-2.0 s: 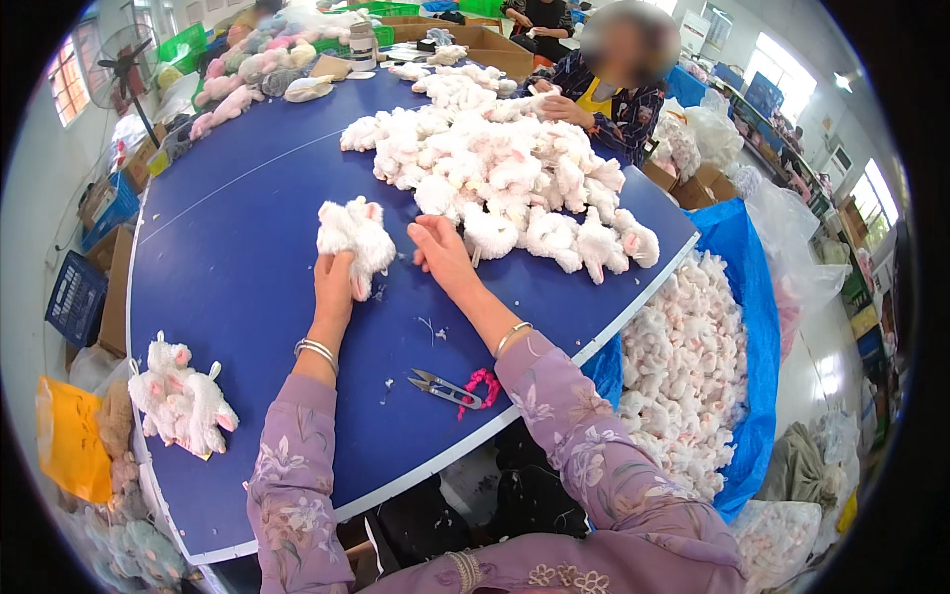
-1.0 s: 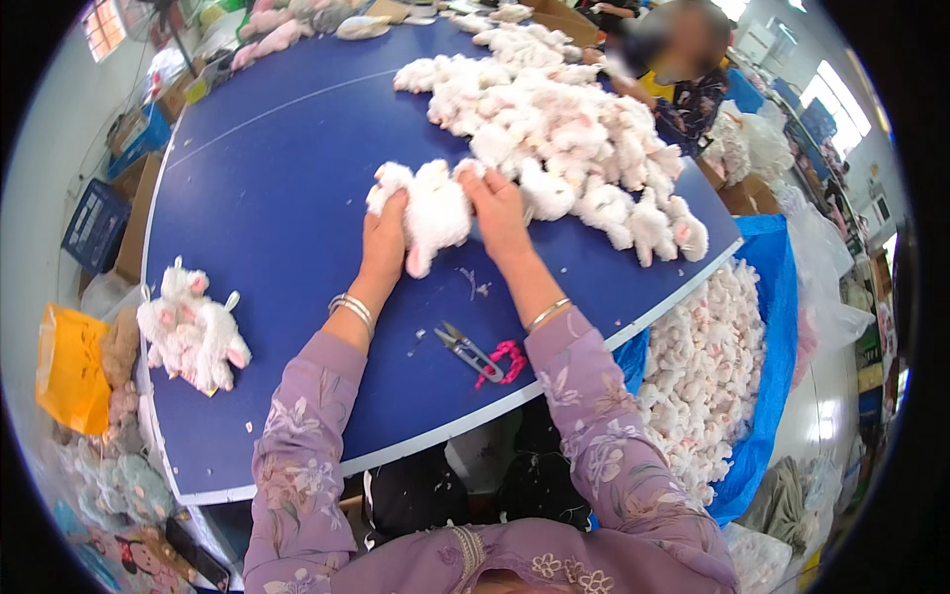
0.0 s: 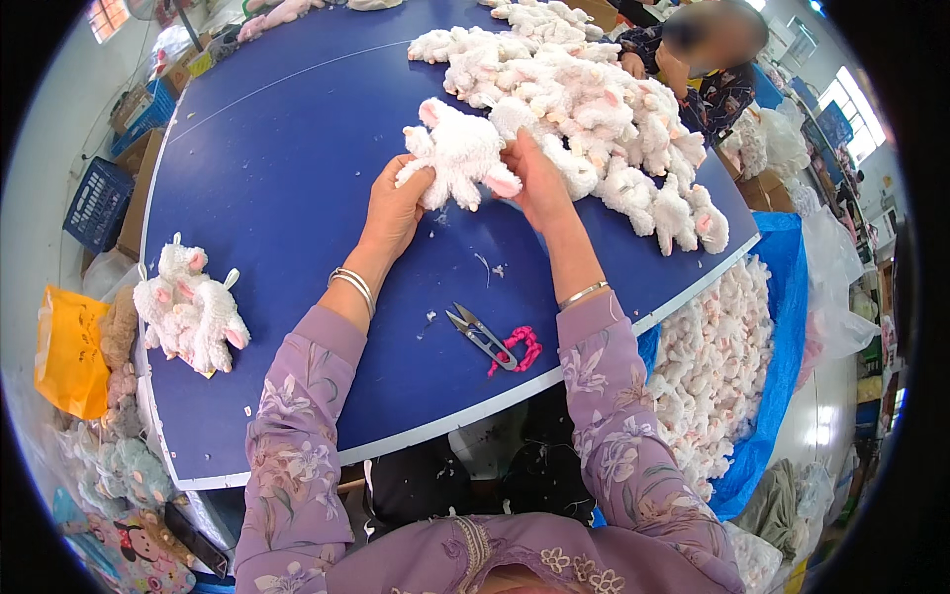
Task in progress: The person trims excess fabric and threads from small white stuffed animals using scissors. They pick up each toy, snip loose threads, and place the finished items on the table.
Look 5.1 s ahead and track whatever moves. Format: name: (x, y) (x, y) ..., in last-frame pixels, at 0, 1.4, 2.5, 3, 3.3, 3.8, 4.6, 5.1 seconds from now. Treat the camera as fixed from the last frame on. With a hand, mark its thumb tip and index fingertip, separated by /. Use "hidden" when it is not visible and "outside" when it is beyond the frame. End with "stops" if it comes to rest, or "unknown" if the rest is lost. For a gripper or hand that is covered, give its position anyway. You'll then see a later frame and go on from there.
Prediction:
white plush bunny: (459, 153) (431, 144) (442, 155) (449, 144) (542, 99) hidden hidden hidden
white plush bunny: (573, 171) (573, 171) (573, 171) (573, 171) (566, 169) (557, 166) (469, 175) (491, 191)
left hand: (430, 166)/(428, 157) (401, 155)/(414, 154) (416, 165)/(428, 160) (432, 175)/(437, 168) (424, 166)/(433, 160) (451, 177)/(451, 168) (469, 194)/(467, 199) (467, 210)/(486, 216)
right hand: (519, 132)/(489, 146) (456, 186)/(462, 160) (459, 170)/(471, 162) (488, 151)/(483, 174) (561, 120)/(540, 108) (558, 170)/(560, 145) (488, 166)/(481, 149) (503, 158)/(490, 156)

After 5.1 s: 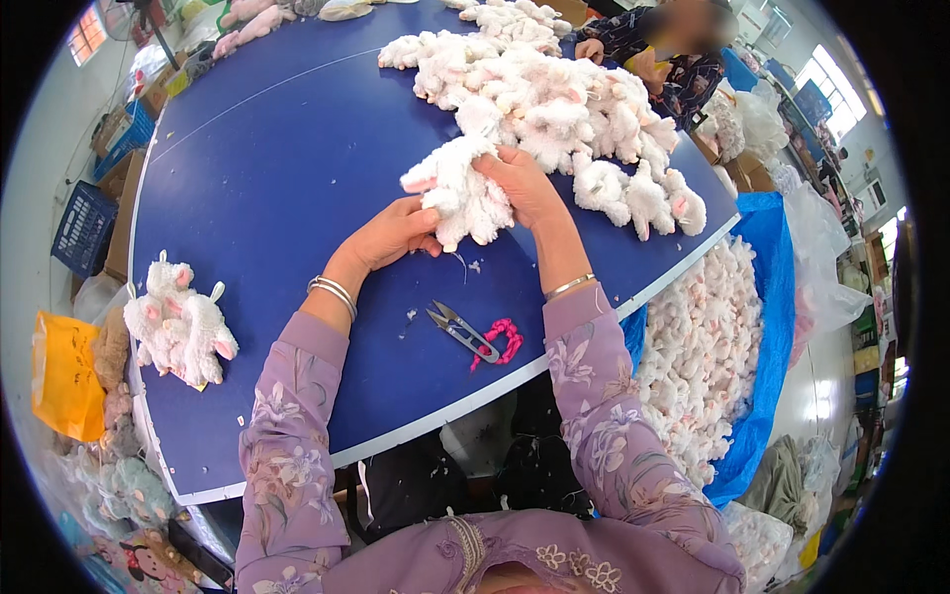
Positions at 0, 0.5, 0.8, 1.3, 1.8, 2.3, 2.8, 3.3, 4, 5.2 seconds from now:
white plush bunny: (462, 190) (390, 165) (386, 164) (378, 160) (374, 156) (363, 160) (473, 116) hidden hidden hidden
white plush bunny: (479, 119) (479, 119) (479, 119) (479, 119) (479, 119) (479, 119) (477, 121) (475, 122) (394, 158) (391, 170)
left hand: (439, 210)/(460, 215) (410, 169)/(423, 180) (409, 169)/(421, 179) (398, 161)/(401, 151) (393, 158)/(396, 150) (384, 156)/(391, 150) (426, 184)/(440, 196) (413, 175)/(428, 186) (403, 164)/(410, 157) (392, 163)/(400, 166)
right hand: (473, 157)/(461, 156) (440, 170)/(450, 165) (425, 186)/(437, 169) (426, 194)/(437, 189) (402, 207)/(412, 195) (406, 203)/(425, 203) (508, 122)/(494, 110) (483, 156)/(485, 142) (424, 188)/(429, 175) (436, 178)/(447, 184)

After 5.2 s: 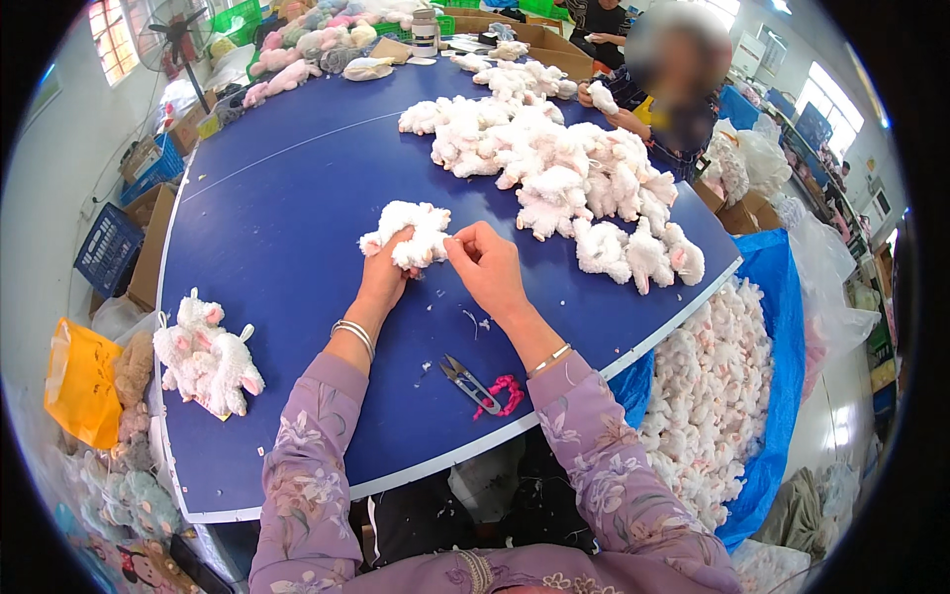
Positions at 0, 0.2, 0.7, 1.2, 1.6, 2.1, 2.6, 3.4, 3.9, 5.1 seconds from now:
white plush bunny: (410, 233) (414, 234) (408, 224) (419, 232) (425, 232) (416, 229) (424, 257) hidden hidden hidden
white plush bunny: (551, 202) (551, 202) (551, 202) (551, 202) (551, 202) (551, 202) (551, 202) (539, 195) (516, 203) (441, 232)
left hand: (410, 227)/(418, 230) (411, 224)/(420, 226) (403, 218)/(415, 219) (426, 232)/(425, 221) (430, 236)/(425, 222) (420, 231)/(419, 215) (392, 220)/(419, 224) (421, 228)/(436, 232) (426, 231)/(439, 234) (418, 224)/(433, 225)
right hand: (449, 242)/(460, 248) (457, 242)/(465, 250) (437, 265)/(445, 249) (435, 263)/(449, 262) (434, 270)/(450, 268) (439, 267)/(458, 268) (456, 258)/(452, 264) (531, 231)/(534, 220) (523, 235)/(534, 221) (469, 225)/(456, 240)

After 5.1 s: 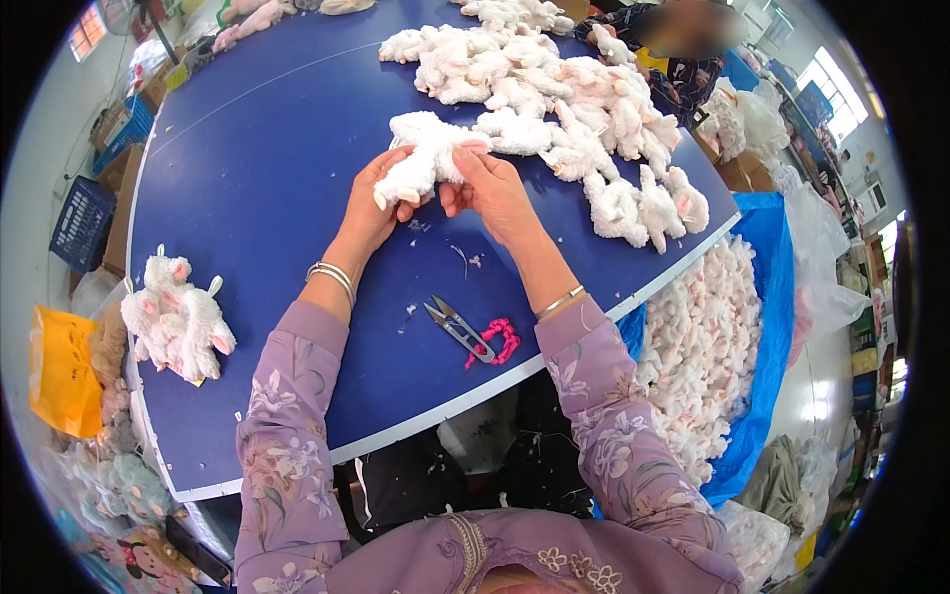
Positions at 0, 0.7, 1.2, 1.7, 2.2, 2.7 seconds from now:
white plush bunny: (426, 162) (430, 162) (456, 173) (758, 57) hidden hidden
white plush bunny: hidden hidden hidden (430, 137) (429, 135) (435, 166)
left hand: (400, 154)/(417, 154) (418, 196)/(453, 178) (436, 211)/(460, 210) (425, 182)/(461, 207) (433, 183)/(465, 192) (408, 161)/(418, 153)
right hand: (459, 152)/(444, 169) (528, 116)/(498, 130) (487, 154)/(473, 154) (709, 122)/(691, 90) (453, 149)/(459, 143) (470, 181)/(467, 184)

